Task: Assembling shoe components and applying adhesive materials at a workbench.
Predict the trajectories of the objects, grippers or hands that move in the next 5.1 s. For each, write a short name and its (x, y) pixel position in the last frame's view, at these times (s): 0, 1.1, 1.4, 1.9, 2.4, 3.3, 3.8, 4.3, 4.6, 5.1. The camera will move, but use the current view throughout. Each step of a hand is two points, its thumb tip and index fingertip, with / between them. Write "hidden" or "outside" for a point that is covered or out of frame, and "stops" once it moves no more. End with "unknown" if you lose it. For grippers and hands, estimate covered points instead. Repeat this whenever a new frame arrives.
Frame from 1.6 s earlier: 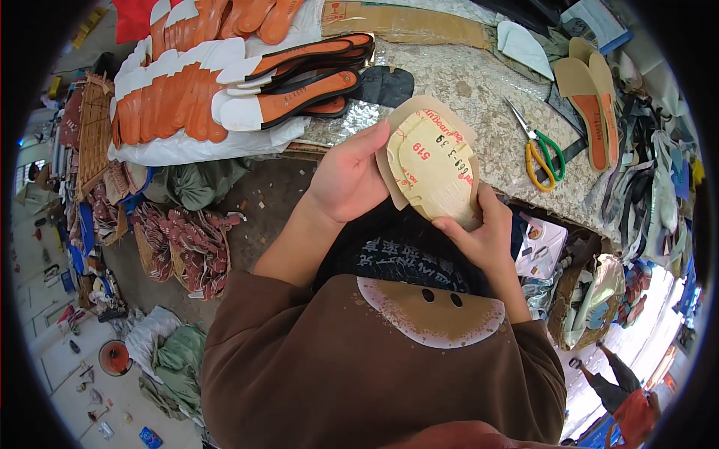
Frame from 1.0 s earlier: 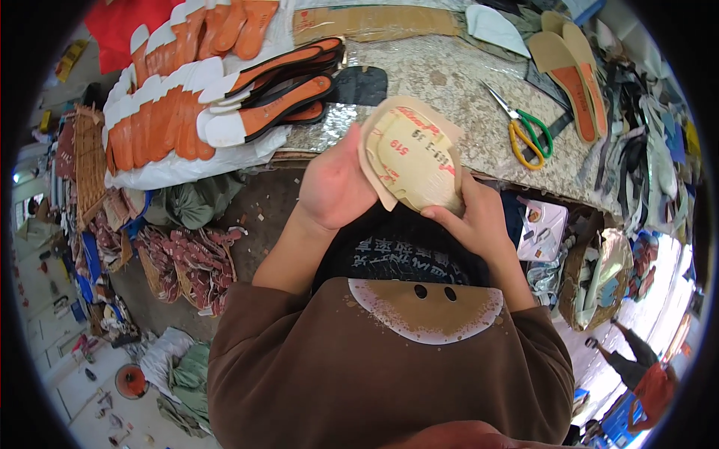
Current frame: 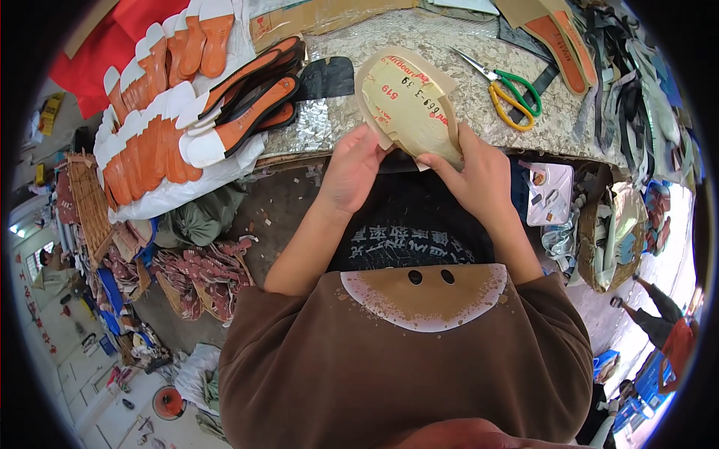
orange insole with tan toe cover: (409, 109) (428, 160) (417, 166) (286, 157) (417, 121) (553, 32) (575, 15) outside stops
stack of tan and orange insoles: (558, 43) (558, 43) (558, 43) (558, 43) (558, 43) (558, 43) (558, 18) (562, 5) (569, 29) (569, 29)
left hand: (361, 122)/(392, 112) (376, 136)/(388, 126) (359, 117)/(386, 118) (280, 105)/(322, 103) (355, 97)/(367, 85) (374, 99)/(395, 105) unknown
right hand: (422, 161)/(453, 141) (427, 132)/(429, 151) (402, 185)/(424, 164) (424, 178)/(433, 177) (410, 185)/(398, 167) (559, 66)/(579, 59) (579, 54)/(595, 49) (558, 42)/(564, 30) (408, 86)/(398, 65) (515, 20)/(512, 11)

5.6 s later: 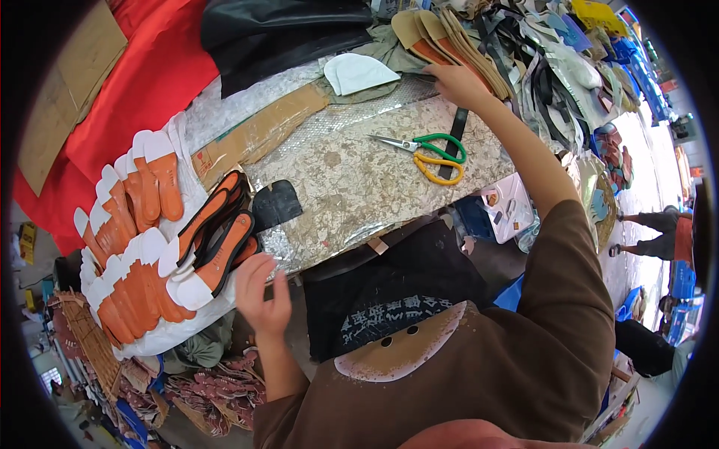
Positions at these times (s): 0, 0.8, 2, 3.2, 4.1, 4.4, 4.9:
dark leather toe piece: (438, 83) (347, 192) (351, 228) (356, 272) (349, 287) (360, 269) (342, 232)
clear plastic backing film: hidden hidden hidden hidden (361, 265) (384, 238) (546, 190)
left hand: (279, 271)/(274, 262) (300, 193)/(305, 191) (298, 240)/(355, 210) (352, 277)/(339, 235) (359, 290)/(334, 238) (360, 268)/(337, 228) (328, 241)/(334, 225)
right hand: (438, 84)/(425, 71) (376, 183)/(375, 174) (361, 238)/(357, 227) (377, 276)/(370, 270) (368, 279)/(377, 273) (403, 233)/(405, 219) (503, 203)/(501, 194)

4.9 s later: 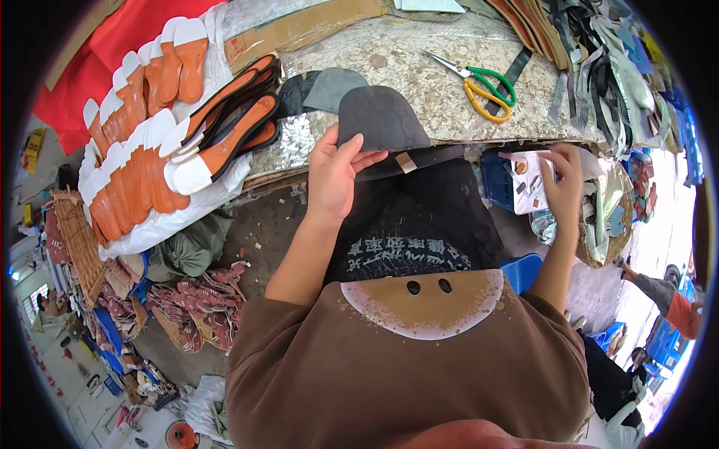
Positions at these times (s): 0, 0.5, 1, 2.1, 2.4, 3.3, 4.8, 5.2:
green and yellow scissors: (480, 86) (522, 70) stops
dark leather toe piece: (380, 119) (382, 116) (410, 137) (431, 108) (440, 66) (449, 68) stops
dark leather toe piece: hidden hidden (397, 120) (371, 130) (350, 119) (402, 127) (406, 152) (373, 153)
left hand: (359, 134)/(369, 121) (353, 120)/(371, 114) (384, 128)/(405, 127) (349, 124)/(372, 117) (342, 131)/(348, 107) (389, 147)/(397, 118) (395, 148)/(401, 137) (340, 139)/(349, 139)
right hand: (541, 161)/(542, 151) (466, 99)/(469, 79) (400, 131)/(402, 132) (450, 88)/(445, 92) (445, 85)/(449, 71) (402, 141)/(401, 138) (404, 154)/(406, 152) (487, 182)/(480, 184)

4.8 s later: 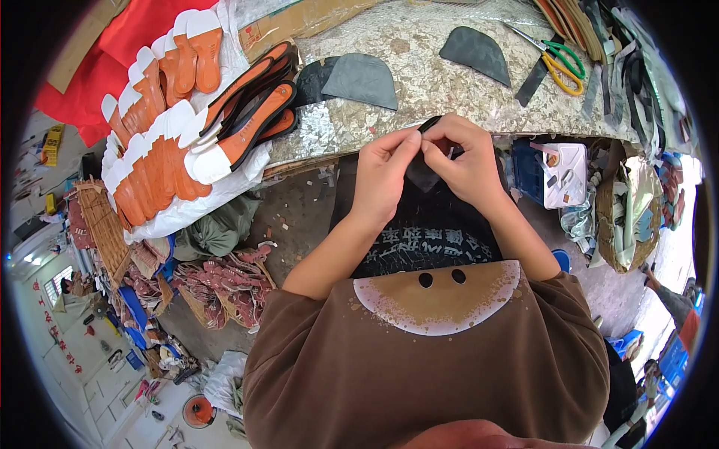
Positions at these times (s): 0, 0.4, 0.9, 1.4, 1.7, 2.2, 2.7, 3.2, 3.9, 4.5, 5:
dark leather toe piece: (429, 144) (394, 142) (335, 30) (336, 45) (365, 74) stops
dark leather toe piece: (362, 80) (362, 80) (362, 80) (392, 95) (449, 114) (435, 108) (438, 124) (436, 129) (426, 140) (426, 143) (385, 123)
clear plastic backing film: hidden hidden hidden hidden hidden hidden hidden hidden (446, 158) (447, 164) (472, 140)
left hand: (417, 140)/(424, 127) (360, 127)/(369, 127) outside/(329, 2) (323, 18)/(328, 14) (415, 87)/(417, 71) (427, 141)/(429, 86) (426, 151)/(447, 104) (392, 95)/(448, 102) (426, 130)/(432, 109) (420, 121)/(430, 109) (367, 107)/(369, 90)
right hand: (427, 146)/(429, 144) (514, 183)/(507, 184) (392, 87)/(407, 73) (399, 94)/(406, 82) (454, 95)/(452, 92) (422, 134)/(425, 121) (432, 135)/(432, 125) (434, 128)/(434, 122) (459, 127)/(460, 126) (457, 129)/(456, 128) (481, 138)/(486, 151)

